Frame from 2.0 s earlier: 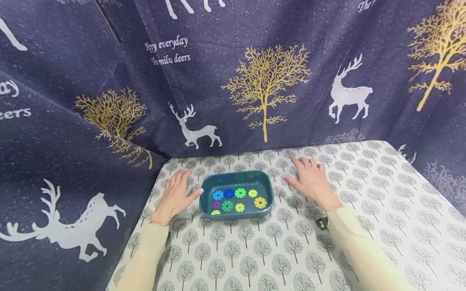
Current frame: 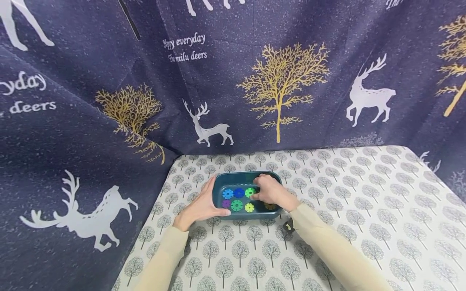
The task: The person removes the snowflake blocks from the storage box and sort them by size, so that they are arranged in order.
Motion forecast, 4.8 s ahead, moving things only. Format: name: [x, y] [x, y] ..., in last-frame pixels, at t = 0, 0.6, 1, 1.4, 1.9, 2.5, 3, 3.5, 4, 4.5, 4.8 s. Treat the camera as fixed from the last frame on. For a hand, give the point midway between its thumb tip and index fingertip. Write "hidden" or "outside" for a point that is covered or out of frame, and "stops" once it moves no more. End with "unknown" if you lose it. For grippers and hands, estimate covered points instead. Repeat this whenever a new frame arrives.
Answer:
light green snowflake block: [250, 193] [250, 193] [250, 193] [250, 193] [248, 193] [249, 194] [249, 194] [255, 191] [264, 188] [279, 187] [287, 187]
right hand: [251, 191] [252, 198] [251, 199] [249, 197] [247, 194] [247, 195] [248, 197] [252, 194] [261, 190] [276, 190] [285, 189]

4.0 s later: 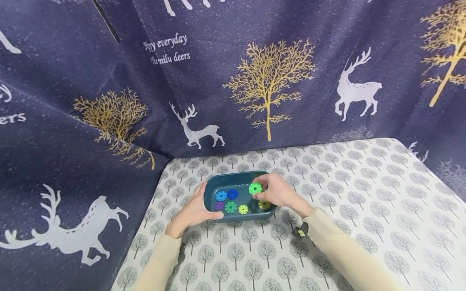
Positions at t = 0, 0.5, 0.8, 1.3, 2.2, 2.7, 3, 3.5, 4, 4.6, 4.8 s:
light green snowflake block: [256, 188] [271, 186] [279, 186] [285, 191] [284, 193] stops
right hand: [253, 190] [268, 189] [277, 188] [283, 195] [282, 197] [282, 197] [282, 198] [282, 198] [282, 197] [277, 183] [268, 185]

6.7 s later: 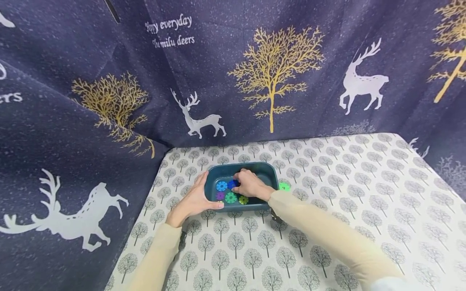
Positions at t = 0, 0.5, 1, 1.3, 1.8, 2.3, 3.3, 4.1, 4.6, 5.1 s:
dark blue snowflake block: [232, 185] [232, 185] [233, 184] [234, 184] [234, 183] [235, 184] [235, 183] [246, 180] [256, 181] [275, 181]
right hand: [232, 185] [232, 185] [233, 187] [232, 185] [231, 184] [232, 185] [232, 184] [243, 181] [253, 182] [272, 183]

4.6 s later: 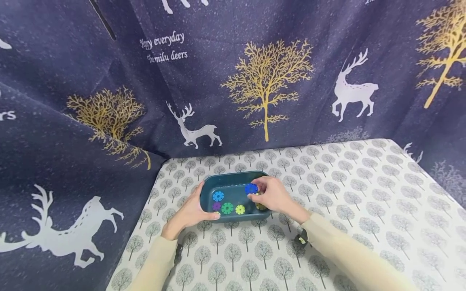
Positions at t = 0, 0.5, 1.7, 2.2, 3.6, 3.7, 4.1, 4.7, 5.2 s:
dark blue snowflake block: [251, 189] [270, 188] [294, 192] stops
right hand: [249, 191] [268, 191] [292, 195] [292, 196] [282, 185] [278, 184] [261, 188] [242, 195] [236, 201]

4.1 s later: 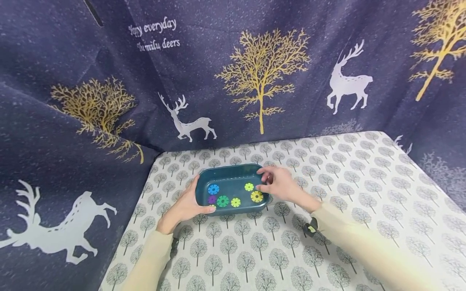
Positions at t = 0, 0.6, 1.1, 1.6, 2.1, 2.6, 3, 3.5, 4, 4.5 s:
right hand: [256, 182] [238, 189] [232, 195] [223, 199] [222, 201] stops

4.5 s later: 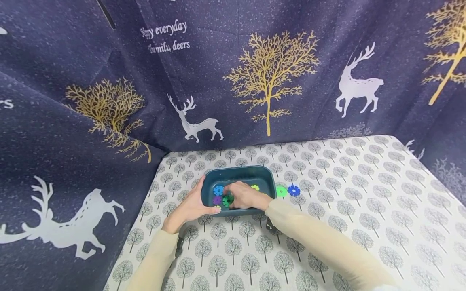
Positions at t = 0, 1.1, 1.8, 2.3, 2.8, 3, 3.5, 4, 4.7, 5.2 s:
dark green snowflake block: [228, 200] [233, 197] [241, 194] [250, 192] [263, 190] [269, 189] [286, 188] [305, 183] [309, 188] [308, 187]
right hand: [225, 204] [231, 199] [238, 197] [247, 195] [260, 192] [266, 192] [284, 189] [301, 186] [306, 190] [306, 189]

